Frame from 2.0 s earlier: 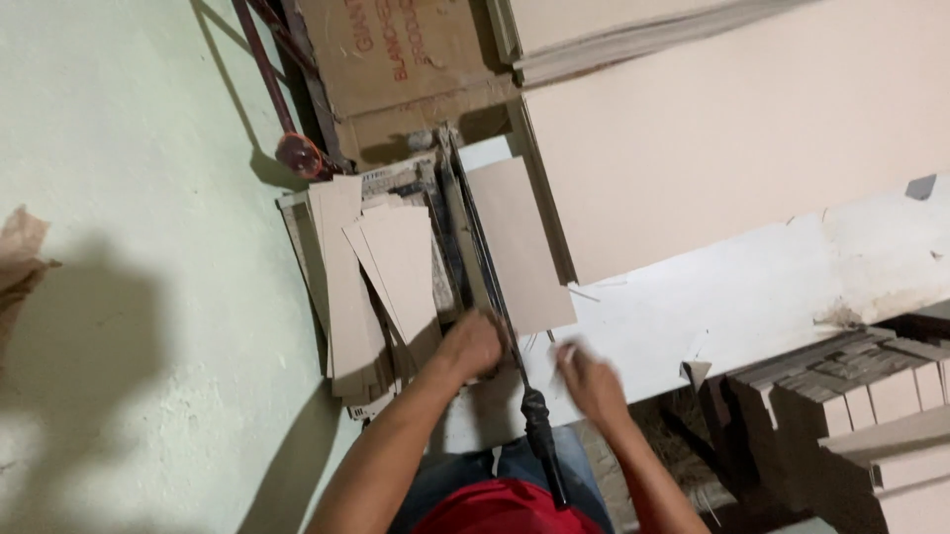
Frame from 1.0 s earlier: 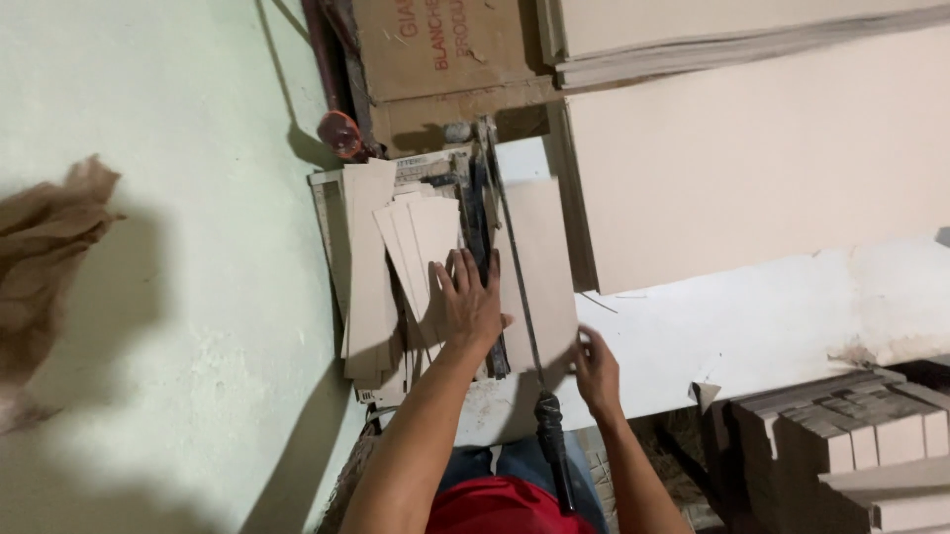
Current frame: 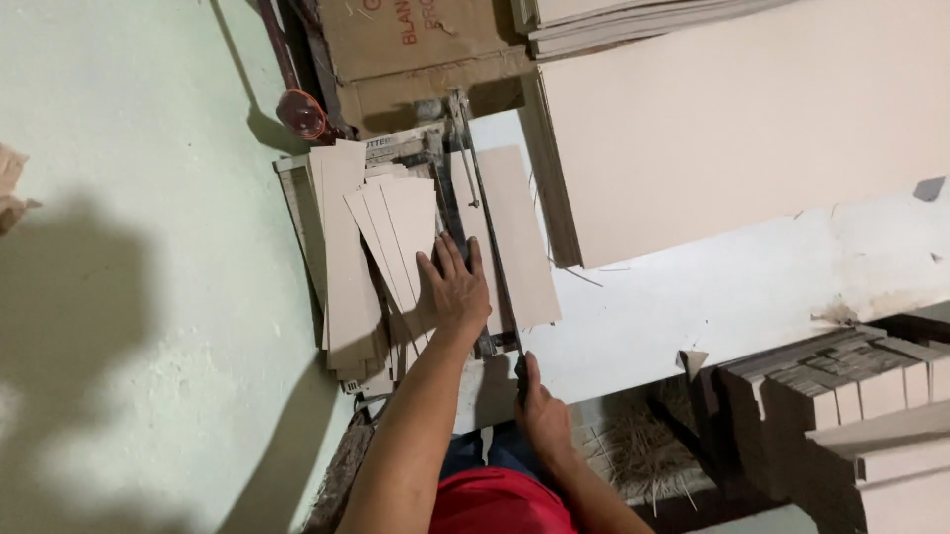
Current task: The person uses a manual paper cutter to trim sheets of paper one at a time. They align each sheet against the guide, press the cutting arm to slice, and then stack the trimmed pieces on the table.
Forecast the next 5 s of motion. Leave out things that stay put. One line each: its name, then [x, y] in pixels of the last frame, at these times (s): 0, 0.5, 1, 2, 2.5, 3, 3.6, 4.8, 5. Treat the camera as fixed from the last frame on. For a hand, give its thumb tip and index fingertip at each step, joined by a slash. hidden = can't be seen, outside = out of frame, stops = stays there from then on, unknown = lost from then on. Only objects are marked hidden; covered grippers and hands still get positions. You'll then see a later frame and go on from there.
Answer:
paper cutter arm with black handle: [506, 304] [510, 307] [520, 334] [520, 334] [501, 286] [517, 322] [517, 330] [517, 315] [501, 293]
small beige cardboard sheet: [508, 240] [510, 243] [514, 242] [494, 247] [494, 237] [495, 238] [499, 230] [480, 242] [478, 235]
left hand: [479, 306]/[474, 237] [479, 305]/[483, 242] [471, 367]/[469, 373] [480, 295]/[468, 245] [488, 303]/[472, 228] [492, 289]/[491, 245] [455, 348]/[466, 336] [479, 308]/[461, 283] [482, 306]/[474, 230]
right hand: [518, 401]/[532, 354] [517, 413]/[540, 360] [540, 305]/[558, 277] [534, 328]/[540, 302] [512, 381]/[526, 348] [518, 389]/[536, 361] [521, 286]/[535, 281] [515, 389]/[547, 332] [515, 389]/[526, 353]

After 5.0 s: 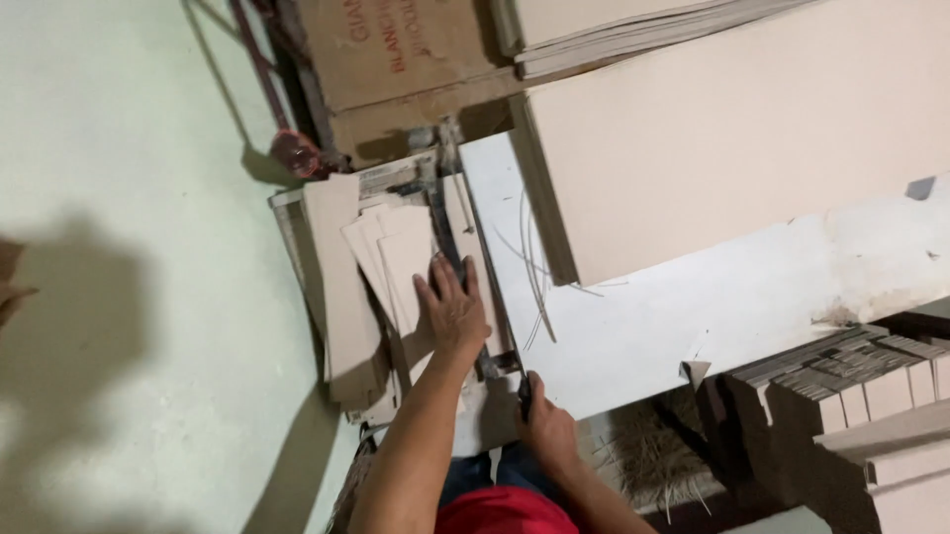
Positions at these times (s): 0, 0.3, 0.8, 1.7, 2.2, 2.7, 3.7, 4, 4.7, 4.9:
paper cutter arm with black handle: [505, 314] [518, 333] [528, 367] [529, 390] [521, 363] stops
bundle of beige cardboard strips: [371, 289] [371, 289] [371, 289] [390, 310] stops
thin cardboard trimmings: [531, 270] [531, 270] [531, 270] [531, 270] [534, 259] [536, 282] [741, 485] hidden hidden hidden
left hand: [486, 330]/[474, 257] [495, 328]/[476, 255] [490, 366]/[509, 354] [387, 323]/[334, 292] [452, 460]/[423, 424] unknown
right hand: [522, 412]/[532, 375] [519, 432]/[542, 378] [539, 454]/[544, 397] [545, 445]/[546, 393] [527, 313]/[557, 278] [562, 316]/[563, 305] [736, 528]/[744, 512] [665, 389]/[671, 360] [678, 485]/[673, 481] [737, 513]/[718, 490]

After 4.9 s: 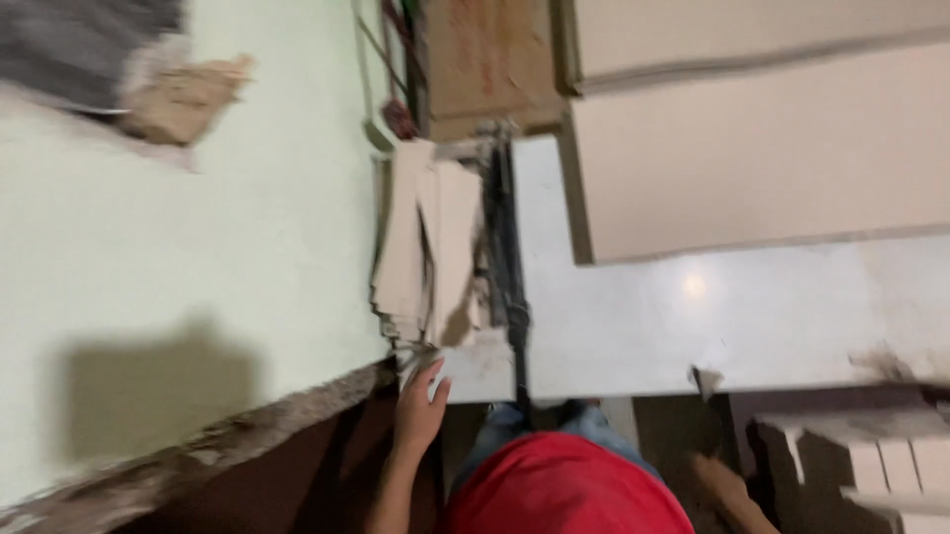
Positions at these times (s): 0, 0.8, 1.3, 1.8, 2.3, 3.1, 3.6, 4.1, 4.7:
bundle of beige cardboard strips: [427, 245] [427, 232] [426, 227] [418, 221] [418, 222] [417, 223] [422, 228] [431, 207] [399, 196]
left hand: [447, 375]/[442, 355] [397, 237]/[376, 223] [402, 234]/[377, 222] [402, 237]/[377, 222] [402, 238]/[377, 223] [402, 238]/[377, 223] [402, 238]/[378, 225] [367, 208]/[374, 217] [374, 180]/[370, 213]
right hand: [704, 471]/[691, 452] [419, 201]/[453, 198] [413, 197]/[449, 215] [385, 185]/[437, 202] [384, 191]/[430, 213] [382, 191]/[426, 203] [398, 214]/[433, 227] [395, 163]/[420, 178] [375, 168]/[403, 194]

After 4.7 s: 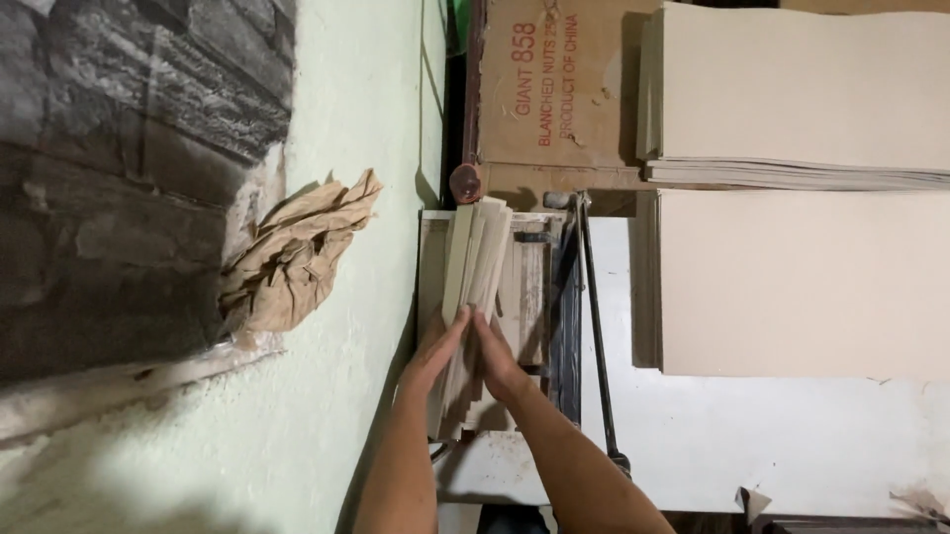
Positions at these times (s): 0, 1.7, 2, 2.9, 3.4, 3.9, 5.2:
bundle of beige cardboard strips: [473, 304] outside outside [738, 450] [775, 468] [763, 456] outside
right hand: [476, 296]/[484, 308] outside outside outside/[801, 531] [795, 502]/[850, 473] [755, 477]/[781, 436] outside

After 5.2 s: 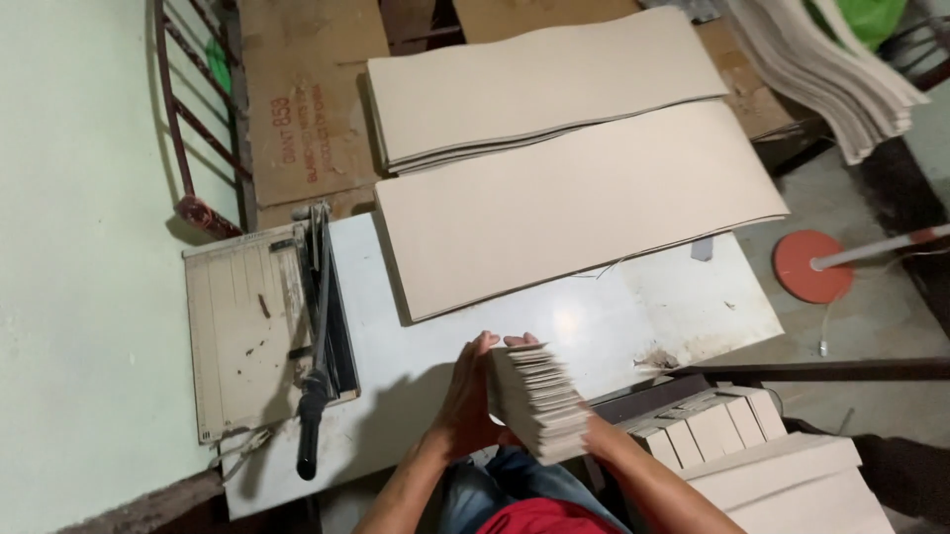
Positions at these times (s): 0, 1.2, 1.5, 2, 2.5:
bundle of beige cardboard strips: [531, 398] [493, 389] [489, 383] [546, 356] [524, 322]
left hand: [529, 431]/[490, 343] [501, 436]/[479, 333] [510, 419]/[494, 332] [537, 389]/[533, 333] [531, 355]/[531, 301]
right hand: [509, 425]/[521, 351] [448, 479]/[584, 367] [444, 387]/[471, 326] [588, 373]/[597, 316] [573, 352]/[553, 296]

